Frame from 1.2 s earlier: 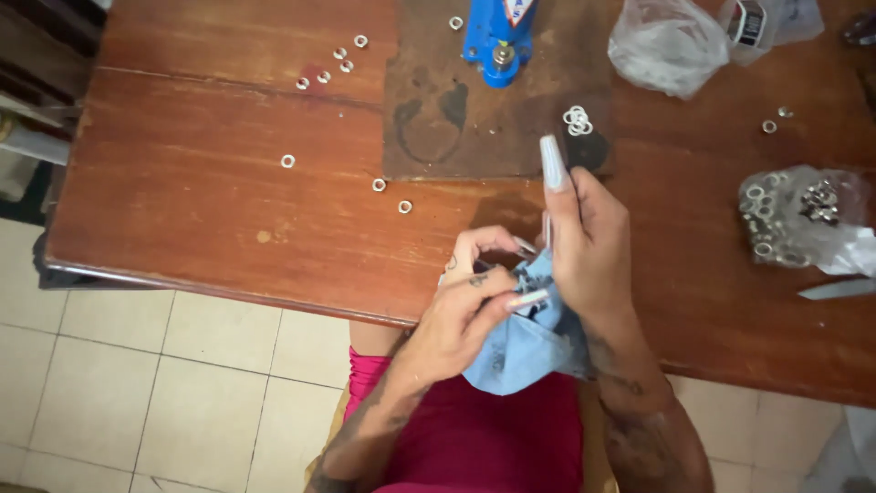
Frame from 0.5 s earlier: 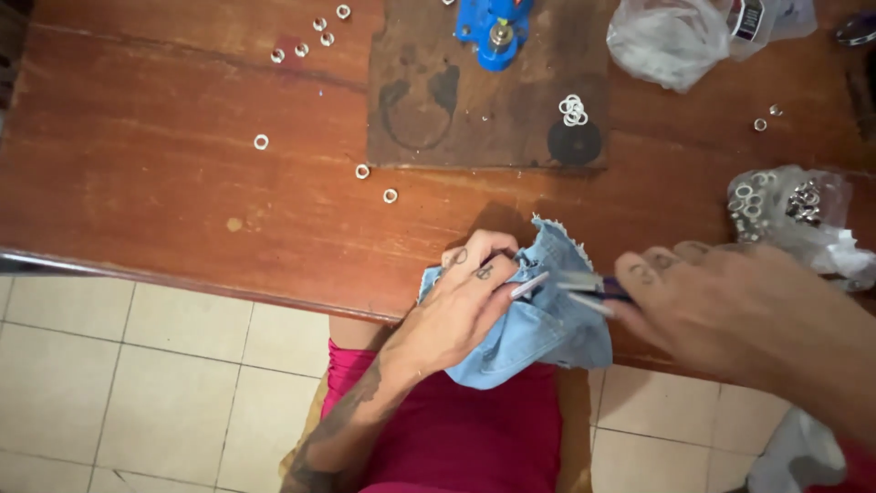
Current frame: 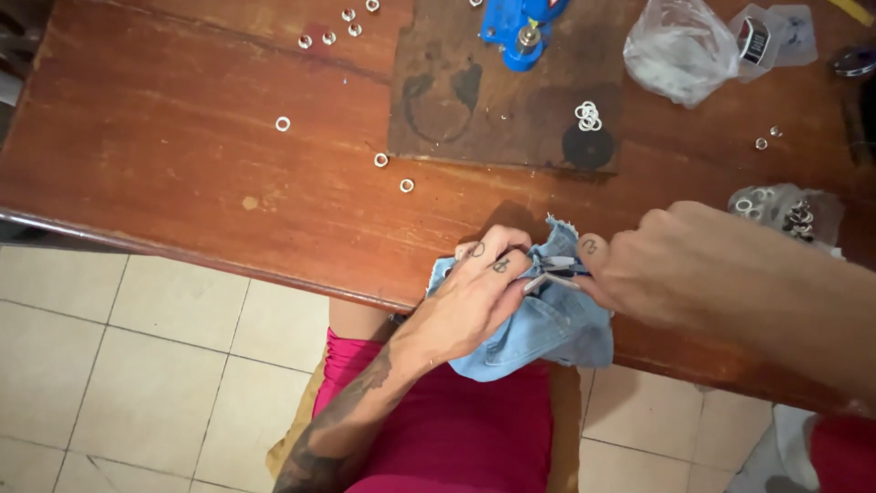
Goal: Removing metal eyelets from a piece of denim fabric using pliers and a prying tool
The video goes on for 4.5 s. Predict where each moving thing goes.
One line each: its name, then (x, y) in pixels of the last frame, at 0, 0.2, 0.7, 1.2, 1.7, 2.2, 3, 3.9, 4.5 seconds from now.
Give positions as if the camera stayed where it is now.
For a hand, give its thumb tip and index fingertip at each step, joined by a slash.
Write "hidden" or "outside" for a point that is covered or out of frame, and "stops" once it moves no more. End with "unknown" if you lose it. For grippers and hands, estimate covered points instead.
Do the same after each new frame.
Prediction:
light blue denim piece: (534, 318) (534, 318) (532, 319) (522, 305) (532, 301) (538, 298) (535, 309) (540, 318) (525, 320)
small blue-handled snips: (572, 267) (568, 271) (561, 269) (557, 278) (549, 274) (547, 274) (645, 195) (595, 139) (622, 115)
left hand: (526, 284)/(527, 279) (525, 285)/(527, 276) (526, 283)/(524, 280) (518, 272)/(517, 272) (529, 269)/(523, 272) (530, 271)/(521, 277) (521, 282)/(523, 279) (499, 361)/(471, 278) (505, 308)/(499, 253)
right hand: (590, 287)/(626, 274) (574, 294)/(620, 287) (602, 297)/(613, 281) (566, 285)/(585, 335) (556, 279)/(574, 324) (554, 287)/(584, 333) (632, 206)/(663, 189) (576, 144)/(589, 186) (606, 107)/(577, 158)

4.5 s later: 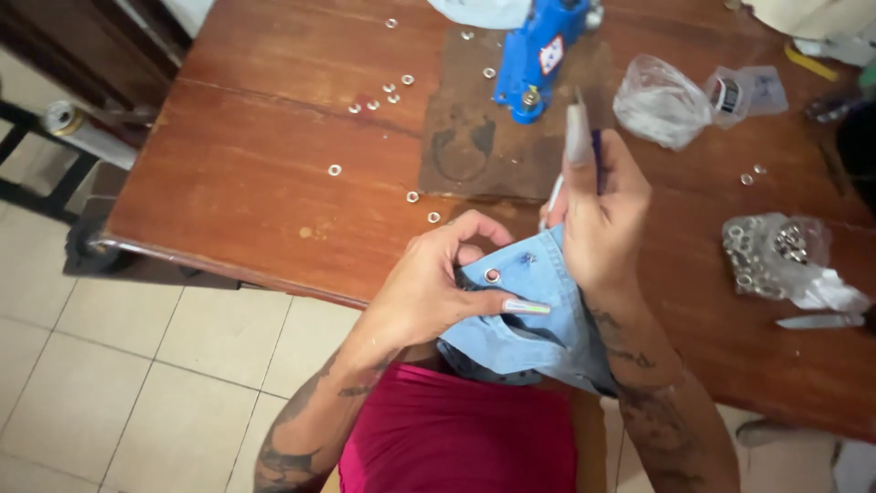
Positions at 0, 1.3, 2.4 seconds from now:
light blue denim piece: (527, 312) (423, 285) (498, 318)
small blue-handled snips: (593, 147) (604, 247) hidden
left hand: (511, 306)/(506, 260) (357, 260)/(329, 272) (484, 229)/(441, 273)
right hand: (578, 140)/(562, 180) (513, 345)/(548, 295) (573, 244)/(550, 246)

